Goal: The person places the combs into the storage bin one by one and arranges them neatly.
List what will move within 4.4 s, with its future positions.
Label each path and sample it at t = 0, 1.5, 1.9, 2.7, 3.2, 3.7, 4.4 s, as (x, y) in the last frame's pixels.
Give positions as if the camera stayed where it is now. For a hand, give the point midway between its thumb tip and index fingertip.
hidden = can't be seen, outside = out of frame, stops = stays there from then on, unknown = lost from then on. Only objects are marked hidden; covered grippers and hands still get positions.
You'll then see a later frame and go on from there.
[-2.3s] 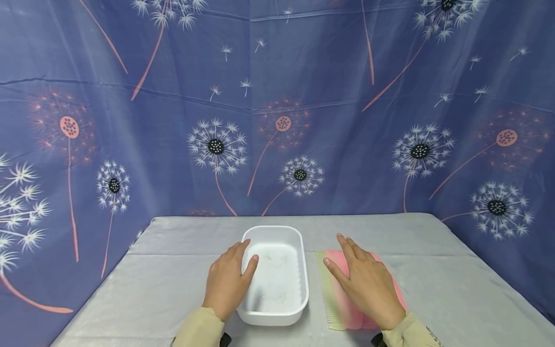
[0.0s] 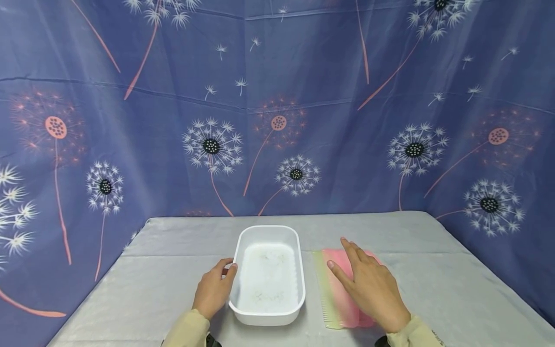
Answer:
right hand: (341, 254) (370, 238) (380, 241) (381, 258) (379, 267) (378, 270) (380, 279)

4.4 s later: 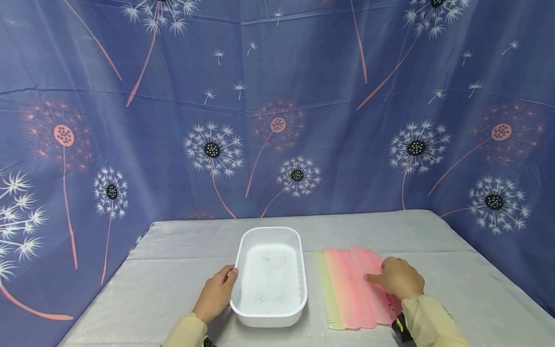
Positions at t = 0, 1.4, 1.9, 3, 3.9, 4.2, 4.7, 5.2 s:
pink comb with floral print: (376, 287) (373, 284) (369, 282) (359, 267) (342, 255) (334, 249) (321, 247) (308, 249)
right hand: (382, 279) (377, 277) (379, 274) (371, 258) (354, 247) (347, 242) (333, 238) (318, 240)

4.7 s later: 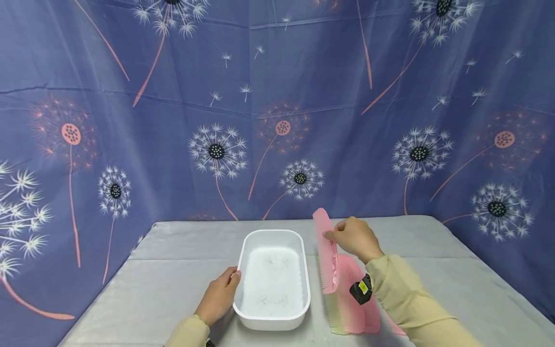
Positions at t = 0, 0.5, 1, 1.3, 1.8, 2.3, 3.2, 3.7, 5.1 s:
pink comb with floral print: (326, 251) (313, 252) (297, 256) (290, 260) (280, 263) (272, 268) (260, 274) (258, 276) hidden
right hand: (338, 241) (323, 244) (306, 246) (298, 250) (288, 254) (280, 258) (271, 267) (269, 269) unknown

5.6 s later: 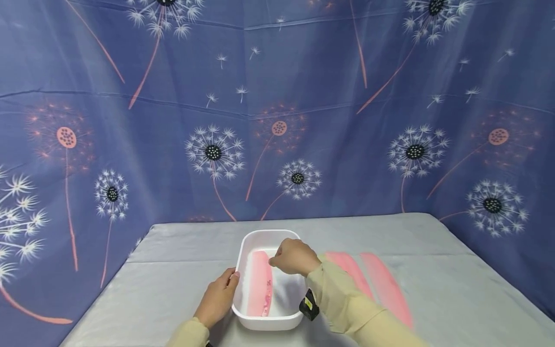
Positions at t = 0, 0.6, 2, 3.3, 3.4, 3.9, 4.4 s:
right hand: (283, 266) (307, 258) (354, 265) (351, 272) (350, 273) (349, 279) (349, 279)

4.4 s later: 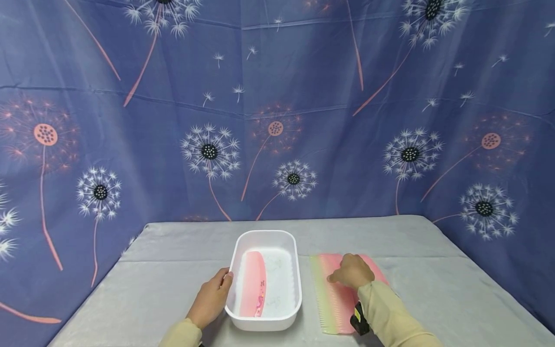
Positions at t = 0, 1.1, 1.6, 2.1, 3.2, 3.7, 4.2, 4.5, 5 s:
plain pink comb: (336, 293) (336, 288) (336, 287) (332, 283) (318, 268) (306, 264) (293, 264) (286, 267) (279, 273)
right hand: (342, 280) (346, 271) (346, 268) (345, 263) (332, 247) (321, 243) (308, 242) (299, 245) (288, 256)

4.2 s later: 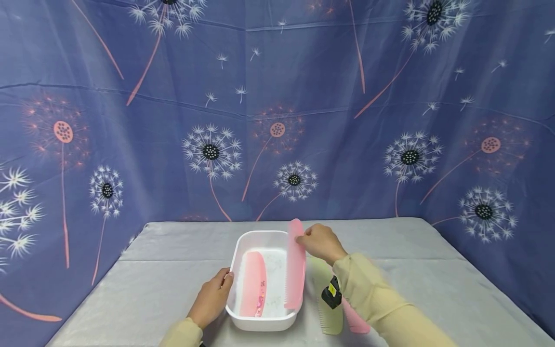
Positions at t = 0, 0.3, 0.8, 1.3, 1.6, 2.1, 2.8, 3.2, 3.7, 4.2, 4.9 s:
plain pink comb: (295, 265) (288, 268) (281, 274) (280, 277) (282, 279) (283, 281) (275, 284) stops
right hand: (310, 243) (301, 246) (290, 257) (285, 261) (286, 265) (289, 265) (295, 261) (300, 255) (311, 252) (319, 256) (330, 268)

